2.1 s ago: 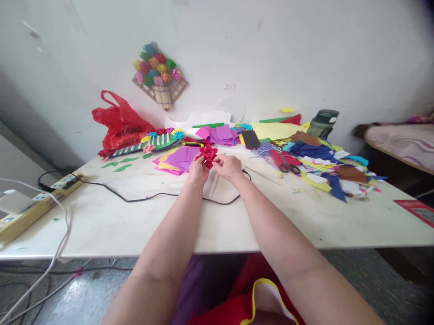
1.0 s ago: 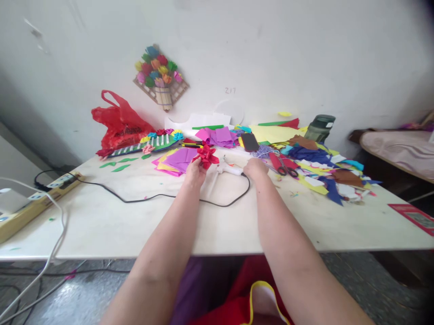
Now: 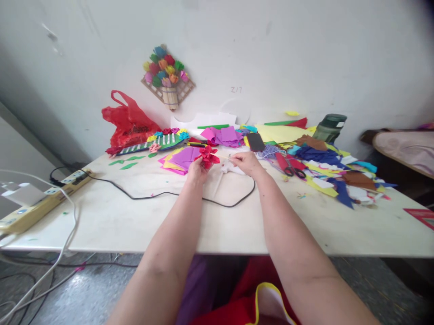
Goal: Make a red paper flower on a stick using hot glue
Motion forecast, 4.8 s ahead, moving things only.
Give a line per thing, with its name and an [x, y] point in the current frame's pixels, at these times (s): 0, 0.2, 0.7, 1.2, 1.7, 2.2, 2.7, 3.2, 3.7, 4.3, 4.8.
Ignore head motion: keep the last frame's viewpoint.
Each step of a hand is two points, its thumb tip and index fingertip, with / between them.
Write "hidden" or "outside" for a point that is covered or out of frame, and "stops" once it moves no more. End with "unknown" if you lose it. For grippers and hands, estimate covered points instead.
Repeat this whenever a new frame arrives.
red paper flower: [209, 156] [208, 155] [208, 155] [208, 156] [210, 155] [211, 155] [209, 155] [210, 155] [206, 155] [224, 171] [222, 167]
thin wooden stick: [234, 159] [232, 160] [227, 162] [225, 162] [224, 163] [222, 163] [220, 162] [219, 163] [226, 162] [235, 151] [235, 150]
left hand: [203, 158]/[203, 154] [203, 158]/[203, 155] [202, 158]/[203, 154] [203, 158]/[204, 154] [205, 158]/[206, 154] [206, 159]/[206, 154] [206, 158]/[206, 152] [205, 159]/[207, 150] [200, 158]/[201, 153] [221, 167]/[221, 167] [211, 154]/[217, 157]
right hand: [230, 160]/[228, 164] [231, 160]/[228, 163] [228, 162]/[227, 163] [228, 162]/[227, 163] [226, 164]/[216, 158] [221, 164]/[220, 163] [221, 165]/[215, 159] [221, 164]/[217, 163] [230, 165]/[223, 161] [231, 158]/[229, 160] [230, 160]/[231, 161]

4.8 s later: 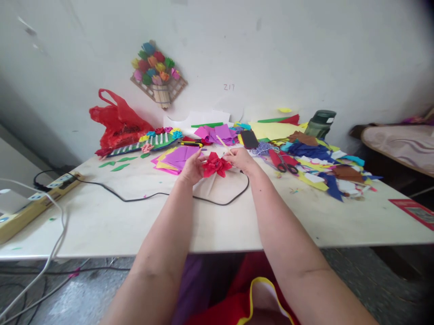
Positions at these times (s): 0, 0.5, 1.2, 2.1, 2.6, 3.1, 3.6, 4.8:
thin wooden stick: [227, 148] [231, 147] [229, 155] [225, 162] [222, 163] stops
left hand: [204, 152]/[210, 156] [210, 160]/[207, 145] [208, 165]/[210, 160] [209, 169]/[214, 163] [209, 171]/[214, 166] [207, 165]/[211, 163] [208, 163]/[209, 163] [209, 164]/[208, 165]
right hand: [224, 158]/[225, 159] [224, 155]/[223, 156] [224, 155]/[231, 162] [228, 162]/[226, 163] [225, 165]/[216, 161] stops

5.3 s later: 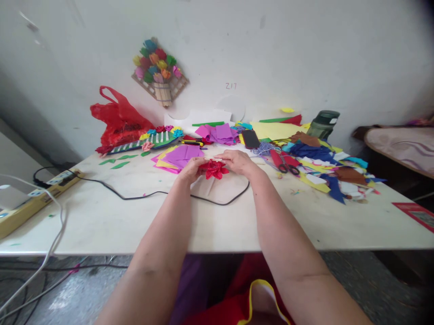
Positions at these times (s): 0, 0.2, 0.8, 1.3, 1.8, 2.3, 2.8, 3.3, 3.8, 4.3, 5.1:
red paper flower: [214, 169] [214, 169] [214, 169] [214, 167] [215, 167] [215, 167] [217, 168] [217, 169] [215, 164] [214, 160] [213, 161]
left hand: [209, 161]/[210, 163] [209, 161]/[210, 163] [209, 161]/[210, 163] [210, 161]/[210, 162] [208, 161]/[210, 162] [212, 156]/[210, 161] [214, 159]/[212, 163] [213, 161]/[212, 162] [203, 151]/[212, 154] [211, 163]/[209, 144] [213, 161]/[211, 151]

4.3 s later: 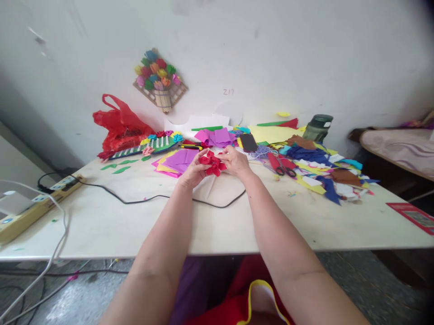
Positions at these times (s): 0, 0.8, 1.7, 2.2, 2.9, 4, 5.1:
left hand: [210, 167]/[208, 148] [212, 165]/[210, 155] [212, 165]/[210, 157] [211, 166]/[209, 156] [203, 162]/[210, 156] [202, 162]/[207, 154] [207, 166]/[209, 157]

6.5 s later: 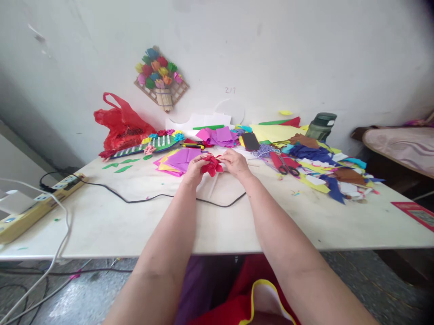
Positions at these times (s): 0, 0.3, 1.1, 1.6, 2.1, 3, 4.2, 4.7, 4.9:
red paper flower: [212, 164] [212, 165] [212, 165] [209, 163] [218, 173] [218, 167] stops
thin wooden stick: [223, 161] [224, 161] [229, 162] [232, 161] [231, 157] [230, 156] [223, 159] stops
left hand: [209, 162]/[208, 157] [209, 161]/[208, 157] [210, 162]/[209, 157] [207, 161]/[206, 155] [214, 171]/[218, 158] [214, 163]/[212, 160] unknown
right hand: [219, 159]/[215, 159] [220, 159]/[216, 160] [220, 160]/[218, 161] [227, 162]/[227, 163] [227, 161]/[229, 165] [228, 160]/[232, 164] [221, 161]/[221, 163] stops

